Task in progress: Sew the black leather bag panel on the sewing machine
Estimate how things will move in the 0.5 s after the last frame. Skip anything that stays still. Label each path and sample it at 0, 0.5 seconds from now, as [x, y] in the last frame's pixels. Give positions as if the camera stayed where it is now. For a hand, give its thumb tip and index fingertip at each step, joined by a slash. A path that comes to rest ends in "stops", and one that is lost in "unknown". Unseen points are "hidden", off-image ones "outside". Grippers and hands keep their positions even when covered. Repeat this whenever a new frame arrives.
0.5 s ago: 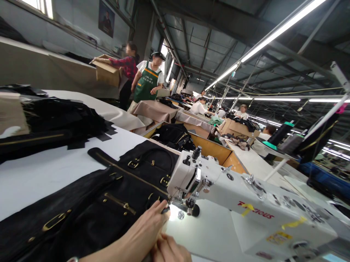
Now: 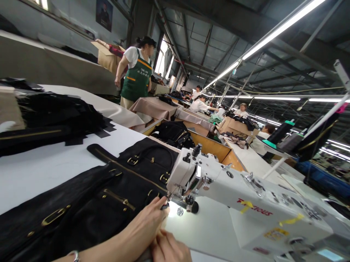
black leather bag panel with zipper: [109, 196] [125, 187]
right hand: [159, 246]/[150, 239] [149, 242]/[141, 240]

